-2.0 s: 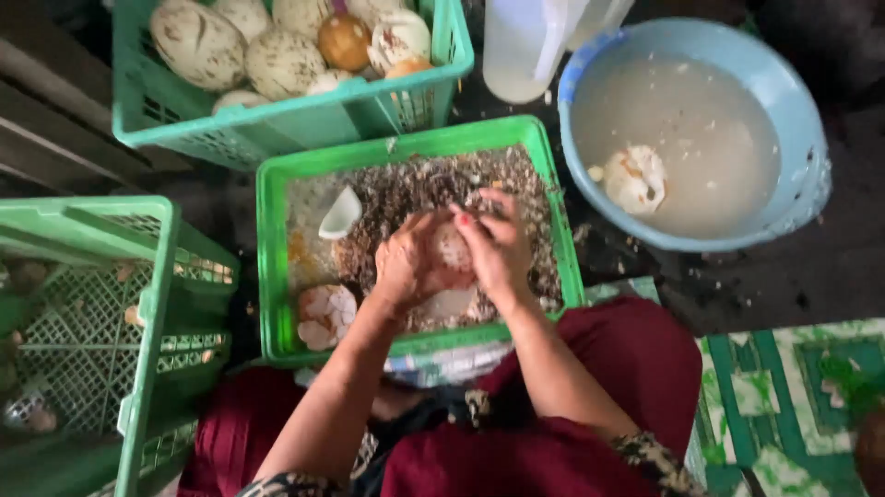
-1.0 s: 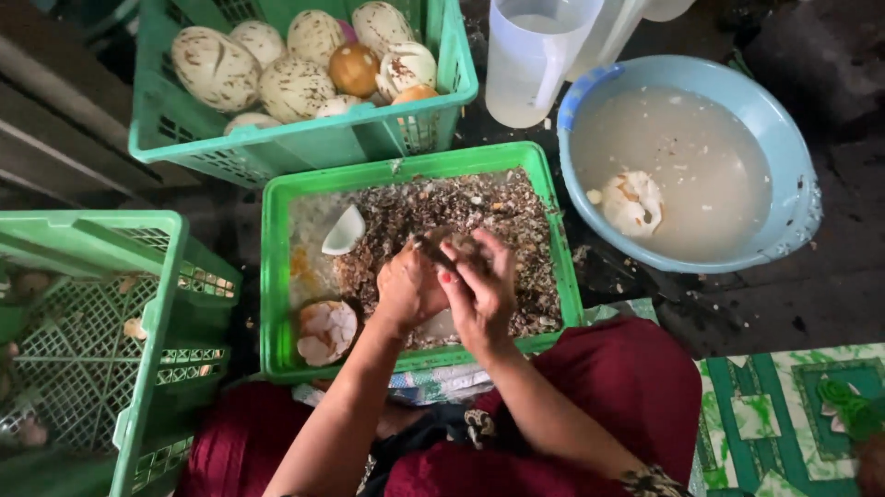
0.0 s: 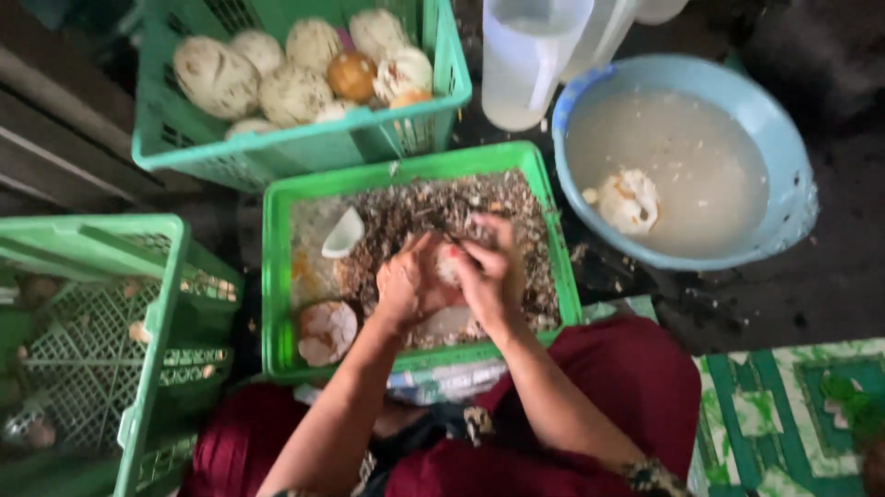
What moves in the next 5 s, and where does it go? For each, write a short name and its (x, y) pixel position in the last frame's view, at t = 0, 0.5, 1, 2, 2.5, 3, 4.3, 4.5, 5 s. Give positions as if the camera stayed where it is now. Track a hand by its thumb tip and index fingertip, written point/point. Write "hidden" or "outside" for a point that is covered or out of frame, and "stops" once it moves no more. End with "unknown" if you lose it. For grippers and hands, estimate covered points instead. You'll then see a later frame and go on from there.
dark metal peeler: (463, 242) (474, 226) (467, 235) (451, 254) (467, 225) (428, 252) (469, 254) (471, 238) (488, 230)
left hand: (459, 299)/(440, 231) (460, 290)/(451, 234) (464, 299)/(441, 255) (458, 291)/(435, 235) (463, 310)/(456, 243) (457, 304)/(442, 252) (471, 313)/(453, 255) (471, 310)/(454, 251) (492, 285)/(424, 240)
right hand: (447, 247)/(449, 241) (445, 217)/(461, 218) (436, 261)/(435, 254) (440, 259)/(441, 257) (451, 233)/(463, 232) (431, 261)/(431, 247) (452, 253)/(449, 256) (461, 246)/(465, 244) (479, 231)/(471, 232)

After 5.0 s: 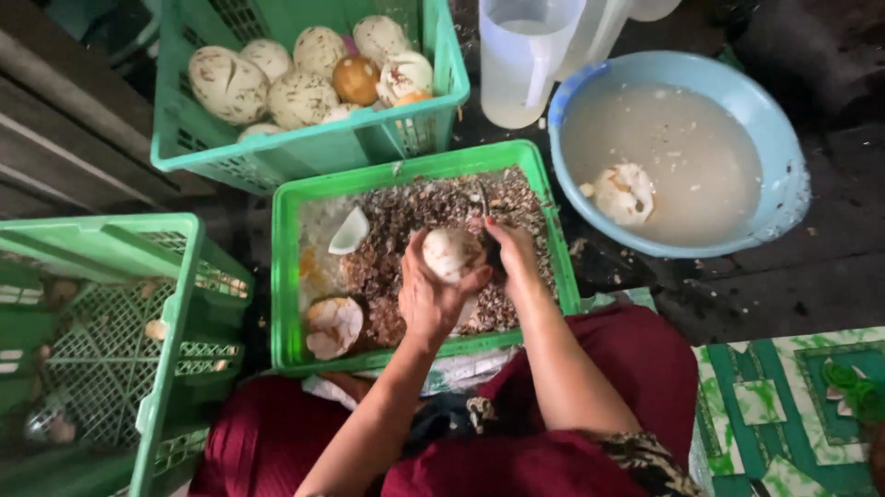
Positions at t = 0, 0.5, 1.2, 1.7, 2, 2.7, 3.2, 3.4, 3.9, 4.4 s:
dark metal peeler: (488, 217) (472, 210) (478, 223) (472, 225) (468, 226) (477, 232) hidden hidden hidden hidden
left hand: (491, 270)/(426, 227) (482, 282)/(450, 225) (487, 296)/(447, 231) (480, 289)/(447, 234) (468, 291)/(429, 218) (480, 298)/(444, 229) (473, 296)/(451, 233) (456, 280)/(432, 216) (468, 291)/(445, 226) (439, 254)/(412, 248)
right hand: (479, 217)/(471, 219) (460, 217)/(465, 226) (463, 231)/(458, 226) (464, 229)/(458, 233) (460, 225)/(458, 226) (457, 231)/(458, 231) (469, 212)/(458, 213) (450, 260)/(441, 258) (455, 252)/(447, 250) (445, 252)/(441, 259)

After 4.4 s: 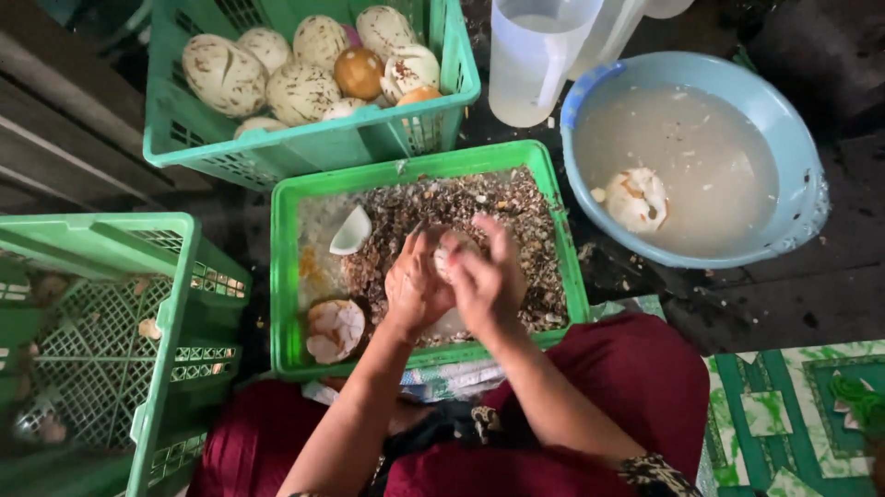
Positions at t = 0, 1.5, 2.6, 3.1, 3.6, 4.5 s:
dark metal peeler: hidden (430, 265) (480, 221) (452, 254) (470, 215) (466, 236)
left hand: (450, 253)/(425, 249) (480, 273)/(456, 223) (480, 305)/(446, 234) (465, 288)/(442, 239) (477, 296)/(457, 238) (478, 313)/(445, 236)
right hand: (455, 251)/(450, 258) (444, 274)/(442, 254) (475, 234)/(466, 228) (454, 268)/(453, 261) (465, 224)/(463, 223) (452, 244)/(452, 244)

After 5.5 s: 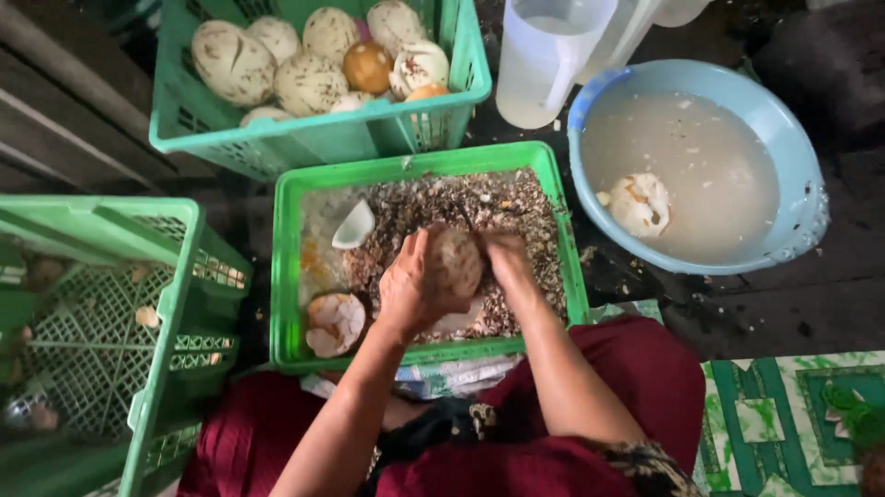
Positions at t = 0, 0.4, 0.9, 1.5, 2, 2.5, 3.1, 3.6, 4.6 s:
dark metal peeler: (472, 228) (471, 222) (470, 215) (419, 263) (475, 227) (466, 251) (477, 236) (425, 265) (469, 217)
left hand: (465, 307)/(441, 226) (463, 275)/(440, 225) (437, 248)/(445, 218) (475, 283)/(449, 225) (475, 297)/(429, 239) (476, 305)/(455, 232) (471, 311)/(443, 238) (463, 288)/(450, 242) (468, 287)/(446, 226)
right hand: (475, 237)/(462, 236) (441, 261)/(441, 266) (474, 225)/(469, 230) (429, 269)/(429, 250) (470, 234)/(465, 233) (462, 260)/(459, 252) (472, 247)/(469, 245) (430, 276)/(433, 262) (465, 229)/(471, 231)

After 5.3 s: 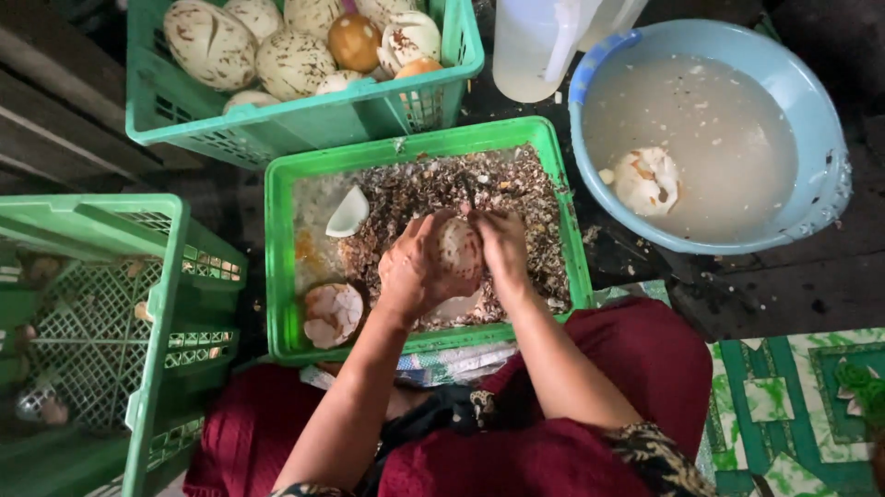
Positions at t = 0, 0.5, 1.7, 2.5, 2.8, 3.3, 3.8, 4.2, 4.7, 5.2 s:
peeled white coconut with brown flecks: (456, 247) (446, 243) (439, 229) (603, 162) (610, 170) (602, 178) (605, 187) (632, 170) (632, 151) (666, 105)
dark metal peeler: (474, 210) (431, 216) (512, 188) hidden hidden hidden hidden hidden hidden hidden
left hand: (478, 282)/(455, 213) (463, 271)/(444, 224) (480, 267)/(429, 194) (635, 191)/(661, 135) (648, 177)/(635, 141) (606, 137)/(609, 137) (576, 155)/(567, 144) (641, 125)/(617, 134) (681, 152)/(641, 116) (727, 140)/(667, 51)
right hand: (465, 216)/(457, 234) (432, 230)/(430, 211) (506, 204)/(506, 191) (666, 169)/(669, 143) (659, 172)/(656, 149) (664, 165)/(664, 173) (661, 159)/(690, 141) (698, 151)/(703, 151) (672, 180)/(689, 154) (680, 165)/(738, 113)

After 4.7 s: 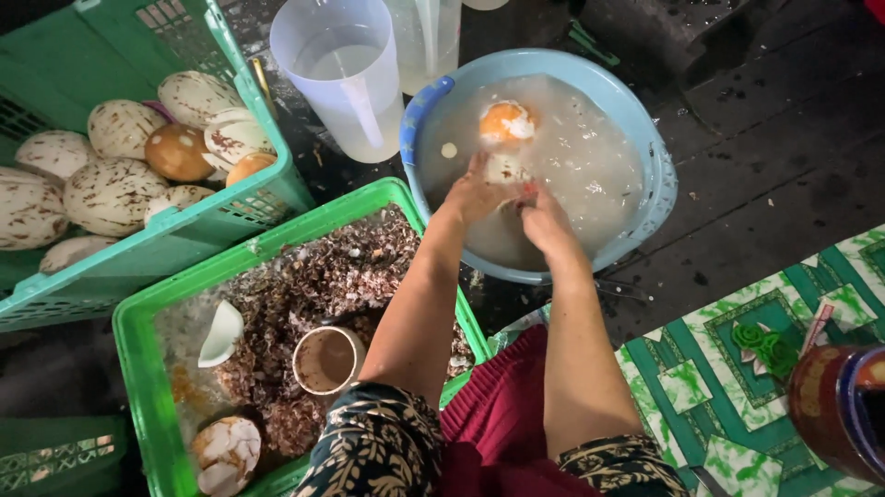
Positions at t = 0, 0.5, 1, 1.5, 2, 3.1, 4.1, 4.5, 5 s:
peeled white coconut with brown flecks: (503, 177) (510, 137) (339, 166) (72, 223) (151, 186) stops
dark metal peeler: hidden hidden (416, 303) (416, 303) (416, 303) (350, 277) hidden hidden hidden
nearly empty green plastic crate: (58, 457) (58, 457) (58, 457) (58, 457) (58, 457) outside outside outside outside
left hand: (524, 188)/(486, 157) (543, 183)/(467, 113) (341, 225)/(223, 169) (75, 243)/(6, 217) (166, 358)/(123, 335) outside outside outside outside
right hand: (528, 212)/(538, 182) (518, 209)/(545, 156) (476, 207)/(487, 186) (476, 219)/(486, 206) (469, 221)/(473, 208) (392, 318)/(405, 295) (523, 211)/(523, 196) (516, 217)/(506, 189) (534, 205)/(524, 198)

